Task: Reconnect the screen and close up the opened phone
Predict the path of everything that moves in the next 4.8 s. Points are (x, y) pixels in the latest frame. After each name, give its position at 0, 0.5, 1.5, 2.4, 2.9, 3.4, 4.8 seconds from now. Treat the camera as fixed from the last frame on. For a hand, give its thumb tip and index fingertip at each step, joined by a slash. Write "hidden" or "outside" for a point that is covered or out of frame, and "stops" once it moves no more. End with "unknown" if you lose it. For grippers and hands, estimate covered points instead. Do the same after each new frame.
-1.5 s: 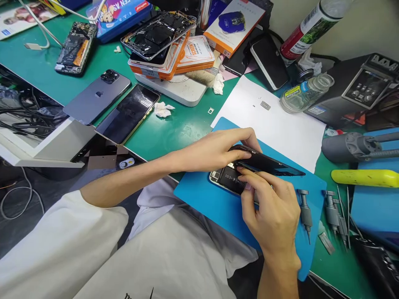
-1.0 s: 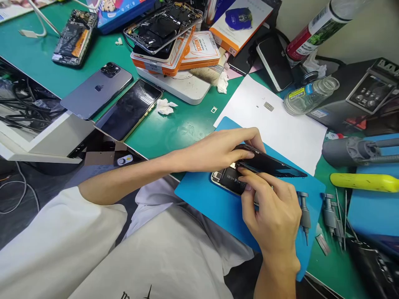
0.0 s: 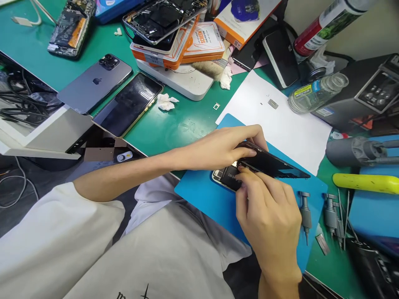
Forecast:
right hand: (245, 183)/(239, 174) (258, 182)/(250, 177) (249, 181)/(243, 176) (256, 182)/(252, 177) (247, 182)/(243, 176) (246, 180)/(243, 175) (261, 190)/(255, 185)

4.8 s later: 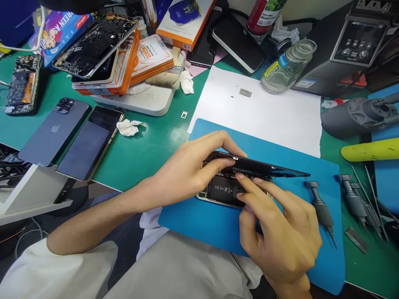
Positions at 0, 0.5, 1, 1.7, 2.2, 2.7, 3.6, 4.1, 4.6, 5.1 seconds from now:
black phone screen panel: (256, 167) (254, 166) (254, 167) (254, 165) (251, 165) (250, 166) (251, 166) (241, 167) (243, 168) (249, 166)
left hand: (231, 157)/(241, 160) (232, 158)/(244, 162) (231, 159)/(242, 160) (230, 157)/(242, 159) (227, 155)/(241, 160) (228, 155)/(242, 161) (228, 153)/(243, 155) (222, 154)/(237, 162) (220, 157)/(236, 164) (225, 156)/(238, 161)
right hand: (250, 198)/(240, 194) (240, 195)/(232, 192) (242, 191)/(234, 189) (243, 191)/(235, 188) (238, 192)/(232, 189) (241, 192)/(233, 190) (245, 194)/(236, 190) (240, 192)/(232, 189) (239, 192)/(230, 190) (242, 197)/(233, 192)

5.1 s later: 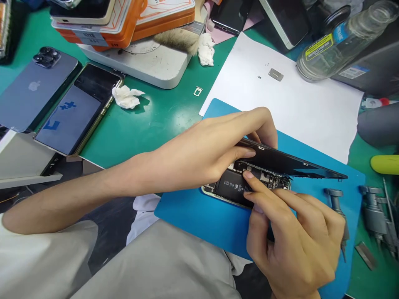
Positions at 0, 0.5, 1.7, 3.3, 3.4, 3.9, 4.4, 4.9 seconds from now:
black phone screen panel: (288, 164) (284, 164) (271, 163) (296, 156) (296, 157) (293, 164) (292, 172) (292, 170)
right hand: (259, 199)/(249, 191) (258, 199)/(251, 189) (246, 193)/(244, 180) (258, 204)/(246, 188) (261, 201)/(247, 189) (270, 199)/(257, 191) (261, 202)/(245, 191) (316, 215)/(313, 209)

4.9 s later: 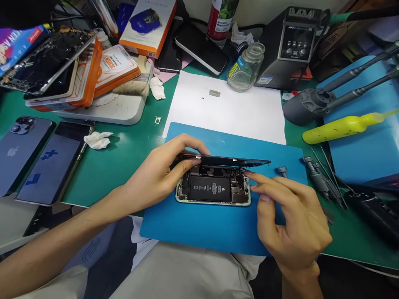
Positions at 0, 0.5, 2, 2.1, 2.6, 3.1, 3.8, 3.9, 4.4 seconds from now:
small clear glass jar: (246, 67) (246, 67) (246, 67) (246, 67) (246, 67) (246, 67) (232, 103) (222, 116) (219, 127)
left hand: (195, 157)/(206, 155) (195, 158)/(207, 157) (199, 155)/(208, 145) (199, 154)/(207, 144) (204, 146)/(210, 149) (206, 145)/(214, 154) (198, 142)/(208, 152) (194, 138)/(208, 150) (193, 133)/(206, 146)
right hand: (262, 190)/(254, 186) (252, 190)/(242, 184) (263, 194)/(255, 189) (266, 194)/(259, 189) (348, 200)/(362, 169) (278, 57)/(286, 13) (240, 108)/(231, 72) (232, 126)/(216, 92) (251, 120)/(211, 97)

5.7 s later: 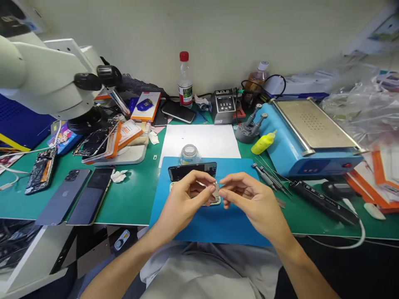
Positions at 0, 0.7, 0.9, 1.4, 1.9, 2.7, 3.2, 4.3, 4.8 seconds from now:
small metal cover plate: (216, 184) (203, 185) (204, 187) (207, 187) (207, 187) (212, 189) (216, 191) (219, 192) (221, 189)
gray precision screwdriver: (264, 176) (264, 176) (264, 176) (264, 176) (264, 176) (264, 176) (264, 176) (264, 176) (236, 153)
left hand: (215, 183)/(213, 183) (207, 180)/(209, 179) (207, 181)/(210, 180) (205, 183)/(207, 182) (205, 185)/(205, 181) (215, 206)/(208, 186) (211, 206)/(210, 187) (206, 199)/(211, 188) (207, 195)/(210, 185)
right hand: (220, 188)/(219, 182) (246, 190)/(244, 187) (245, 189)/(243, 186) (242, 188)/(241, 184) (240, 188)/(239, 182) (246, 187)/(247, 184) unknown

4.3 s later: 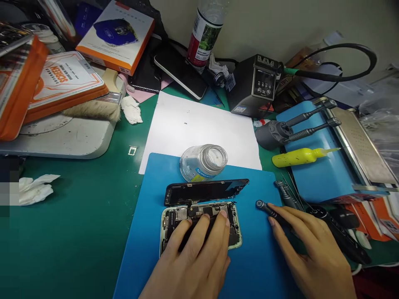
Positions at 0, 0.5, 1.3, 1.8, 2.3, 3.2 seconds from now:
small metal cover plate: (223, 210) (225, 210) (226, 213) (229, 218) (225, 216) (223, 213)
gray precision screwdriver: (286, 195) (261, 162) (221, 108) (233, 99) (260, 214) (248, 216)
left hand: (228, 250)/(233, 224) (231, 245)/(232, 221) (242, 253)/(233, 221) (245, 262)/(237, 224) (232, 243)/(232, 225) (227, 245)/(229, 223)

